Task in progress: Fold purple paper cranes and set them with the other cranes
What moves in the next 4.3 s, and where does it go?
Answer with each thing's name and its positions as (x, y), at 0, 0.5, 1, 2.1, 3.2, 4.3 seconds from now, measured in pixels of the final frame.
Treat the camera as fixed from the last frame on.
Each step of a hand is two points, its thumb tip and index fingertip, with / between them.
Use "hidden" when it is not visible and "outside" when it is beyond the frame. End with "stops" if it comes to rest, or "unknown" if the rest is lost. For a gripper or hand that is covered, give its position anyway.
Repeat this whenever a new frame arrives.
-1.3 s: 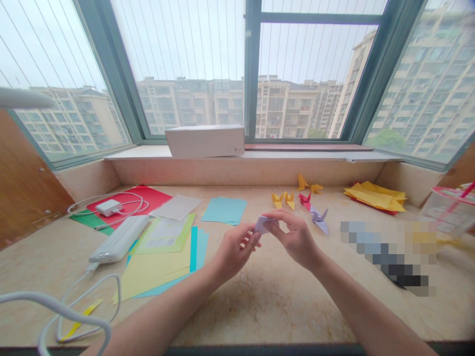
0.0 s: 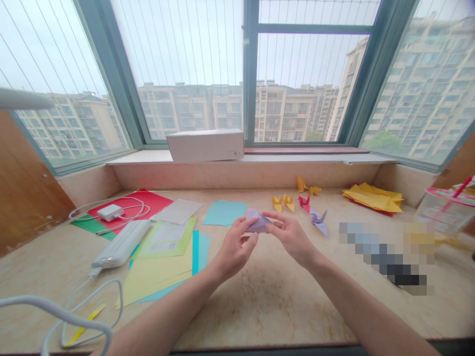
partly folded purple origami paper: (256, 221) (259, 232) (257, 229) (254, 225) stops
left hand: (257, 232)/(260, 220) (260, 235)/(260, 225) (261, 234)/(258, 219) (250, 220)/(252, 216) (254, 229)/(252, 214) (247, 231)/(250, 236)
right hand: (264, 225)/(259, 215) (264, 222)/(260, 221) (264, 223)/(260, 216) (262, 232)/(258, 234) (262, 233)/(259, 233) (259, 229)/(257, 214)

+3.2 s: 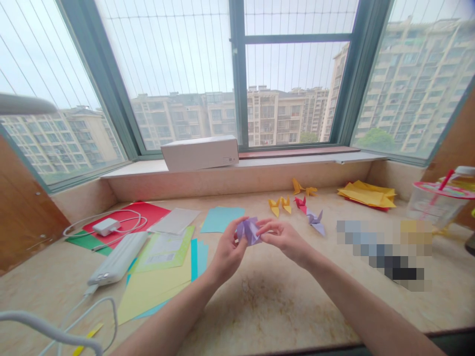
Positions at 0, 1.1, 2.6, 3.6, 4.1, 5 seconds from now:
partly folded purple origami paper: (250, 230) (250, 232) (256, 234) (254, 243) (259, 238) (261, 237)
left hand: (251, 234)/(249, 219) (244, 236)/(247, 241) (246, 240)/(256, 227) (251, 235)/(253, 231) (246, 232)/(255, 226) (245, 228)/(257, 229)
right hand: (259, 237)/(257, 237) (256, 234)/(254, 218) (261, 232)/(260, 219) (260, 236)/(259, 235) (269, 232)/(262, 235) (274, 232)/(265, 236)

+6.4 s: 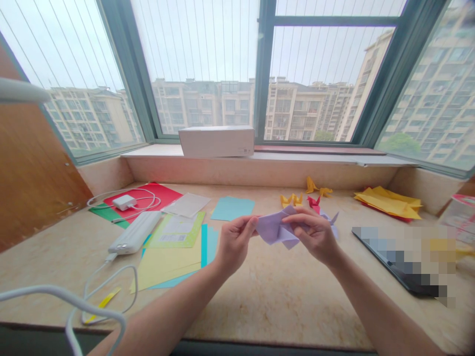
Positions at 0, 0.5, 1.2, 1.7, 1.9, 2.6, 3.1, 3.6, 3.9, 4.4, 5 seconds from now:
partly folded purple origami paper: (278, 227) (279, 239) (277, 244) (277, 242) (277, 243) (271, 237) (259, 223) (274, 245) (266, 235) (262, 224) (270, 229)
left hand: (259, 220)/(264, 220) (275, 234)/(274, 248) (276, 233)/(281, 245) (279, 240)/(280, 249) (279, 242)/(279, 249) (273, 232)/(274, 236) (261, 220)/(260, 215) (276, 234)/(276, 236) (266, 225)/(268, 226) (261, 222)/(257, 219) (265, 223)/(268, 217)
right hand: (292, 225)/(283, 224) (285, 234)/(282, 223) (286, 234)/(276, 232) (286, 234)/(275, 234) (283, 235)/(275, 232) (286, 216)/(277, 211) (268, 230)/(272, 228) (273, 227)/(272, 229) (270, 233)/(268, 224) (281, 225)/(271, 221) (284, 220)/(279, 217)

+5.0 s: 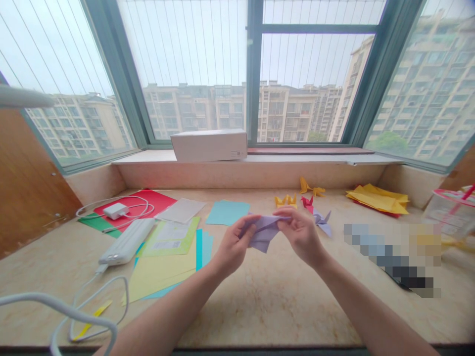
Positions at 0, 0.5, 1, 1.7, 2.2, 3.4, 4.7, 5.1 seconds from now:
partly folded purple origami paper: (263, 231) (262, 231) (262, 233) (263, 234) (264, 263) (263, 264) (266, 232) (265, 229)
left hand: (258, 226)/(262, 220) (257, 226)/(259, 213) (256, 228)/(265, 219) (260, 231)/(264, 218) (267, 235)/(269, 249) (267, 234)/(267, 247) (275, 241)/(272, 241) (270, 237)/(271, 239)
right hand: (277, 222)/(272, 219) (273, 229)/(269, 211) (279, 220)/(276, 218) (281, 218)/(276, 211) (268, 234)/(262, 226) (266, 234)/(264, 237) (281, 210)/(280, 215) (274, 218)/(269, 220)

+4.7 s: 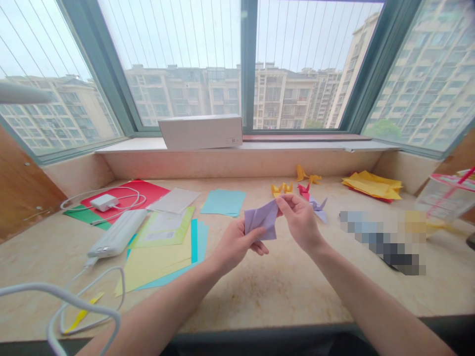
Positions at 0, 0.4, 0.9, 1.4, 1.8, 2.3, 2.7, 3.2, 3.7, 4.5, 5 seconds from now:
partly folded purple origami paper: (262, 221) (260, 218) (261, 222) (259, 224) (256, 225) (255, 223) (256, 224) (254, 223) (254, 226) stops
left hand: (270, 230)/(268, 229) (266, 226)/(266, 227) (270, 231)/(264, 233) (264, 221)/(262, 231) (266, 227)/(261, 235) (262, 226)/(254, 233) (262, 229)/(255, 234) (257, 229)/(252, 234) stops
right hand: (277, 198)/(276, 203) (270, 206)/(265, 208) (270, 207)/(266, 212) (269, 207)/(264, 212) (268, 207)/(267, 216) (280, 200)/(269, 204) (276, 208)/(270, 209) (274, 208)/(268, 209) (273, 213)/(273, 222) (275, 207)/(272, 216) (274, 213)/(272, 218)

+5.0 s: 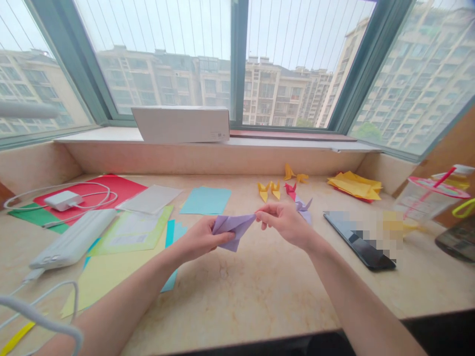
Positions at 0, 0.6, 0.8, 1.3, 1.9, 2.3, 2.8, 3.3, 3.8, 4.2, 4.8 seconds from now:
partly folded purple origami paper: (232, 230) (232, 239) (231, 239) (232, 229) (231, 221) (232, 224) (237, 226) (235, 275) (241, 267) (247, 271) (245, 270)
left hand: (236, 235)/(234, 236) (228, 244)/(233, 248) (229, 245)/(231, 249) (232, 228)/(232, 234) (227, 216)/(226, 226) (229, 218)/(230, 225) (236, 224)/(235, 227) (242, 233)/(246, 240) stops
right hand: (257, 215)/(255, 221) (260, 230)/(262, 243) (258, 231)/(262, 244) (258, 220)/(265, 232) (259, 215)/(254, 214) (258, 216)/(258, 225) (254, 211)/(254, 223) (244, 240)/(249, 254) (242, 231)/(244, 245) stops

